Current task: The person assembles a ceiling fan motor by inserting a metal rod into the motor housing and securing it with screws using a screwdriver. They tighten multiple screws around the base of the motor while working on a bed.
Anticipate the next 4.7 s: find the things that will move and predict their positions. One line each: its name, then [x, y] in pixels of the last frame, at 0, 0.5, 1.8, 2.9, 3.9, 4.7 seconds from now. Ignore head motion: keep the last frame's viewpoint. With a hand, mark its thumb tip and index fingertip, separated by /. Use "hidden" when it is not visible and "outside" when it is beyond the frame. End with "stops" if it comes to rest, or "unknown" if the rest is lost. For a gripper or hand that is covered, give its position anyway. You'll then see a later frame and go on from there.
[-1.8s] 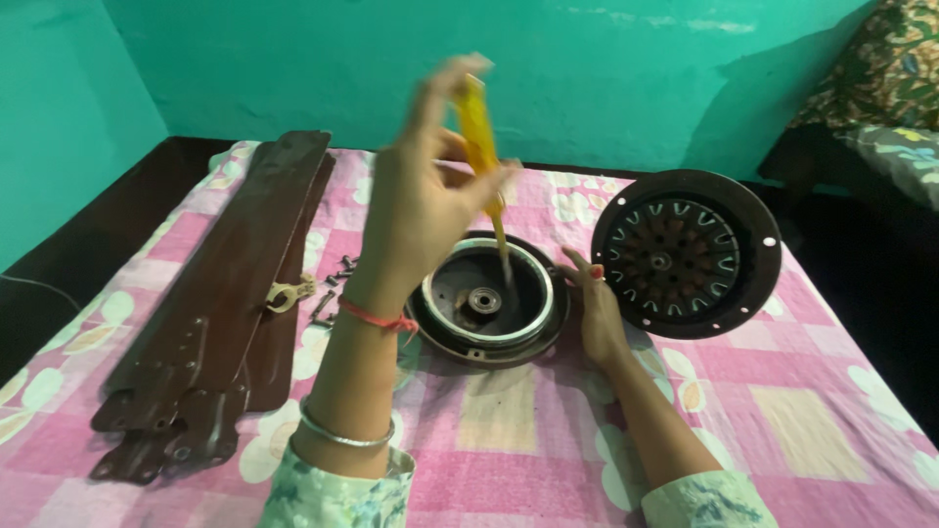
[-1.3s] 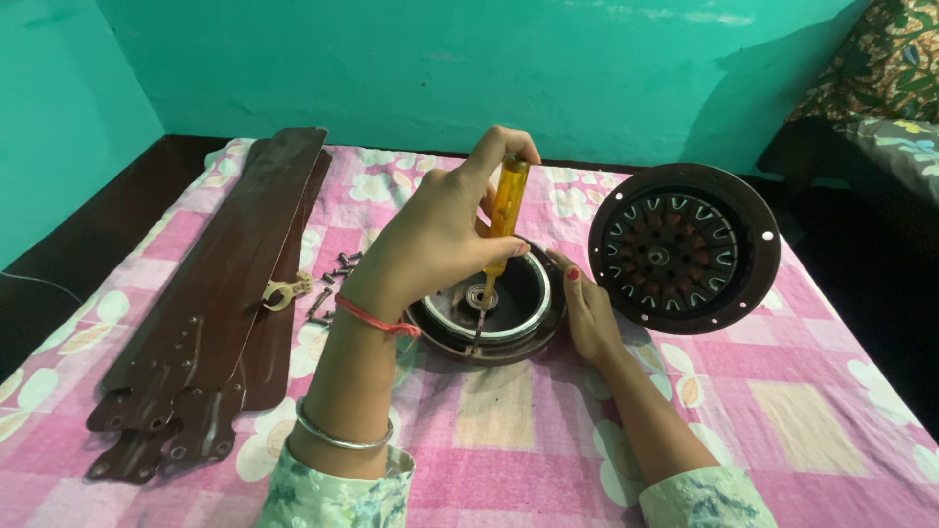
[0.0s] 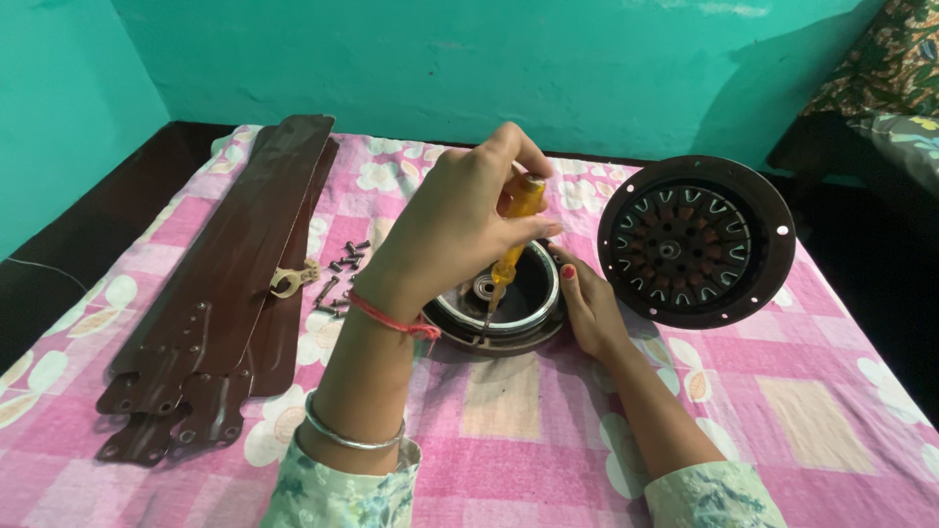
yellow-handled screwdriver: [509, 255] [497, 259] [616, 289] [586, 369] stops
round motor housing with silver ring: [493, 290] [496, 291] [491, 281] [495, 277] [472, 293] [472, 293]
dark motor cover with metal rod: [695, 242] [695, 242] [695, 242] [683, 248] [586, 268] [491, 244]
left hand: [570, 222]/[544, 169] [548, 169]/[539, 154] [623, 273]/[596, 259] [574, 279]/[572, 263] [579, 250]/[565, 196] [508, 202]/[501, 184]
right hand: [565, 266]/[554, 249] [561, 270]/[551, 247] [712, 256]/[736, 210] [744, 209]/[712, 226] [613, 145]/[603, 208] [565, 227]/[585, 209]

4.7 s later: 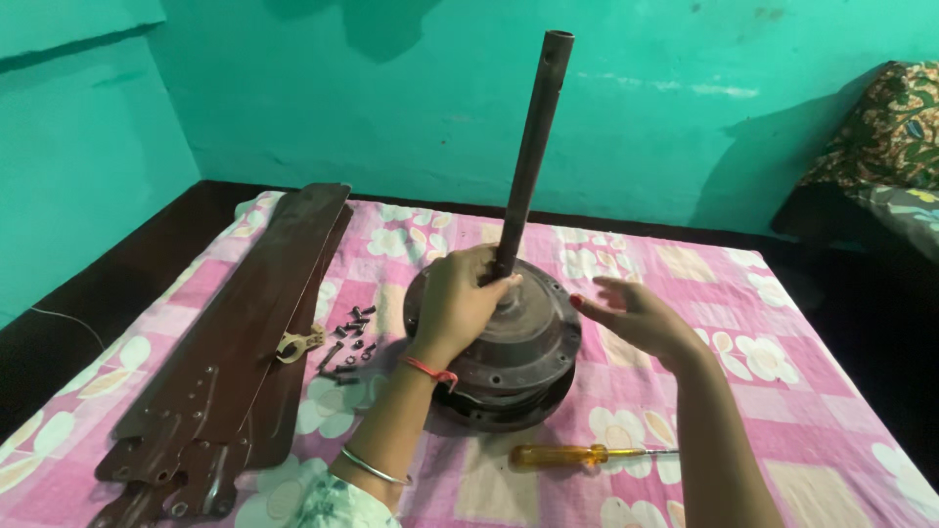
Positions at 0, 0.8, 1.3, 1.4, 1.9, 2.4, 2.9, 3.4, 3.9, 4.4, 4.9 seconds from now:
dark motor cover with metal rod: [502, 315] [498, 327] [499, 332] stops
left hand: [519, 277]/[512, 260] [518, 308]/[515, 284] [518, 312]/[520, 290] [518, 312]/[522, 289] [520, 313]/[520, 288] [517, 316]/[515, 291] [514, 320]/[512, 295] [484, 375]/[458, 282] [471, 425]/[431, 304] [482, 427]/[428, 304] [507, 427]/[422, 311]
right hand: [574, 300]/[594, 281] [569, 329]/[557, 312] [570, 332]/[561, 315] [571, 335]/[561, 315] [573, 331]/[564, 315] [508, 371]/[557, 279] [482, 438]/[554, 328] [483, 427]/[564, 323] [489, 429]/[567, 322] [492, 432]/[566, 320] [519, 428]/[581, 305]

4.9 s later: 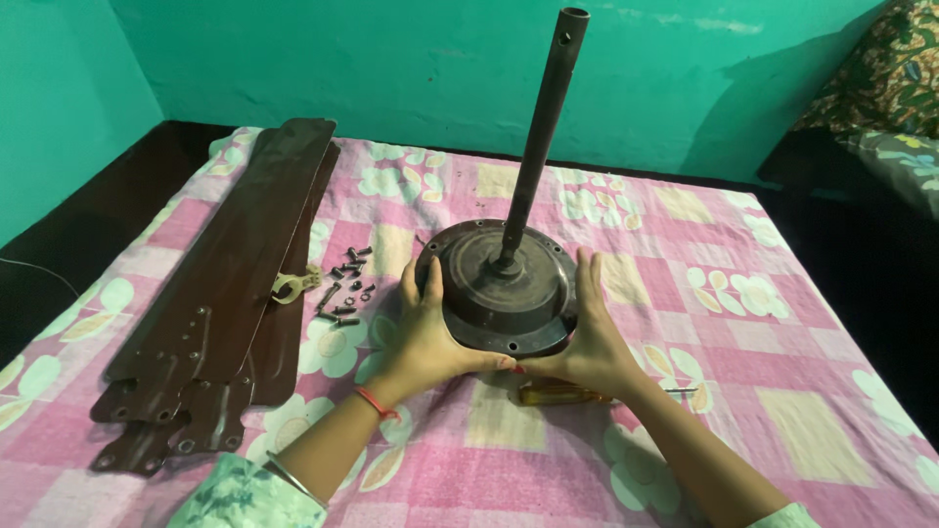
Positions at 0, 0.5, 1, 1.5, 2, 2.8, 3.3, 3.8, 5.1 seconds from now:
yellow-handled screwdriver: [587, 393] [587, 393] [587, 393] [587, 393] [637, 237] [572, 254] [554, 265] [562, 270] [547, 269]
left hand: [509, 368]/[421, 255] [510, 358]/[425, 255] [511, 357]/[426, 254] [508, 364]/[426, 256] [500, 366]/[433, 248] [500, 370]/[432, 252] [501, 372]/[433, 253] [493, 374]/[460, 269] [497, 376]/[421, 240]
right hand: [521, 368]/[585, 247] [517, 365]/[578, 256] [517, 363]/[572, 258] [566, 395]/[581, 332] [643, 255]/[680, 159] [570, 256]/[640, 163] [548, 263]/[592, 183] [564, 289]/[592, 196] [648, 236]/[647, 206]

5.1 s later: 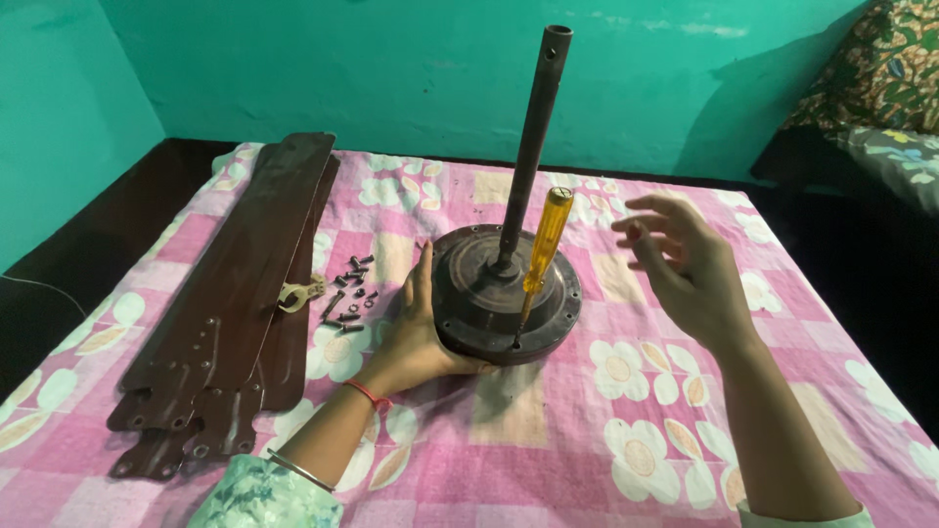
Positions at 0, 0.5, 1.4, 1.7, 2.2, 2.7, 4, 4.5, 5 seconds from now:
yellow-handled screwdriver: [537, 268] [514, 237] [557, 282] [549, 265] [652, 222] [587, 375] [634, 375] stops
dark motor cover with metal rod: [503, 285] [476, 291] [504, 289] [498, 286] [499, 281] [497, 282] [491, 284] [498, 279] [500, 282]
small dark screw: hidden hidden hidden hidden hidden hidden [367, 294] [517, 339] [515, 340]
left hand: [492, 374]/[414, 244] [488, 371]/[417, 241] [491, 373]/[423, 248] [509, 371]/[459, 253] [512, 361]/[443, 253] [510, 361]/[444, 252] [372, 297]/[363, 296] [516, 340]/[516, 329] [510, 345]/[512, 336]
right hand: [633, 235]/[631, 205] [458, 216]/[468, 211] [571, 181]/[573, 235] [540, 208]/[549, 256] [695, 138]/[668, 143] [563, 396]/[573, 361] [541, 284]/[545, 265] stops

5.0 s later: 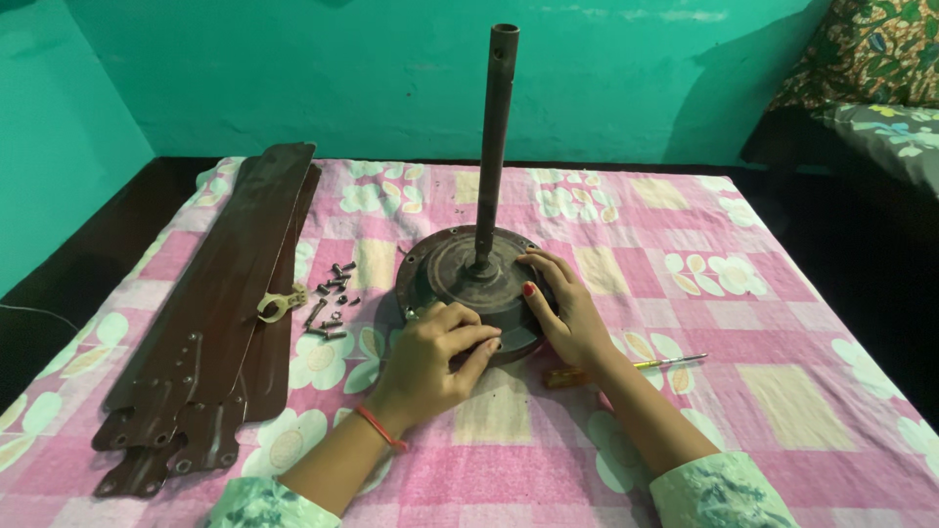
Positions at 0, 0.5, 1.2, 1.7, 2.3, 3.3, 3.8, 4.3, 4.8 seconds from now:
small metal washer: hidden hidden hidden [335, 322] [501, 330] [518, 393] [518, 393] [509, 366] [501, 340]
left hand: [491, 347]/[493, 337] [492, 360]/[496, 347] [344, 298]/[336, 295] [336, 324]/[324, 318] [494, 335]/[491, 326] [515, 382]/[512, 373] [478, 331]/[483, 317] stops
right hand: [527, 286]/[522, 259] [527, 287]/[522, 259] [524, 289]/[518, 259] [527, 287]/[522, 259] [525, 288]/[521, 260] [530, 293]/[533, 261] [532, 401]/[519, 395] [523, 398]/[523, 399] [508, 343]/[508, 338]

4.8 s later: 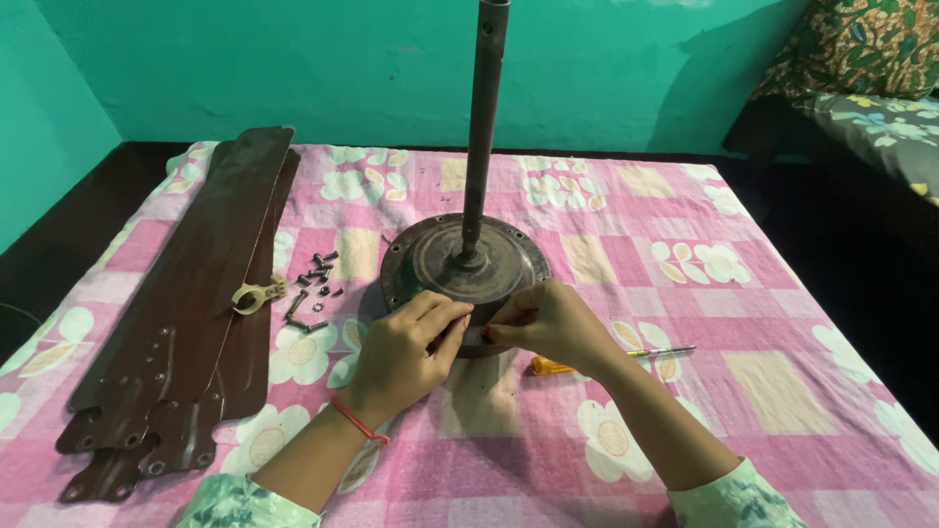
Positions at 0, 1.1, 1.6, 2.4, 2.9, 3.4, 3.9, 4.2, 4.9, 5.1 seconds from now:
yellow-handled screwdriver: [622, 356] [622, 356] [622, 356] [622, 356] [622, 356] [596, 353] [468, 225] [468, 213] [479, 252] [481, 252]
dark motor cover with metal rod: [467, 273] [467, 273] [467, 273] [467, 273] [467, 273] [467, 273] [467, 273] [467, 273] [470, 290] [471, 292]
left hand: [462, 321]/[466, 307] [480, 326]/[479, 308] [485, 335]/[484, 322] [487, 332]/[485, 320] [492, 339]/[490, 332] [482, 324]/[481, 311] [505, 190]/[497, 153] [492, 173]/[456, 91] [528, 212]/[504, 107] [531, 214]/[512, 112]
right hand: [495, 334]/[495, 329] [497, 348]/[486, 327] [497, 351]/[488, 328] [500, 349]/[497, 329] [519, 347]/[520, 331] [568, 354]/[552, 334] [519, 218]/[513, 196] [505, 275]/[502, 267] [488, 349]/[487, 331] [489, 349]/[488, 332]

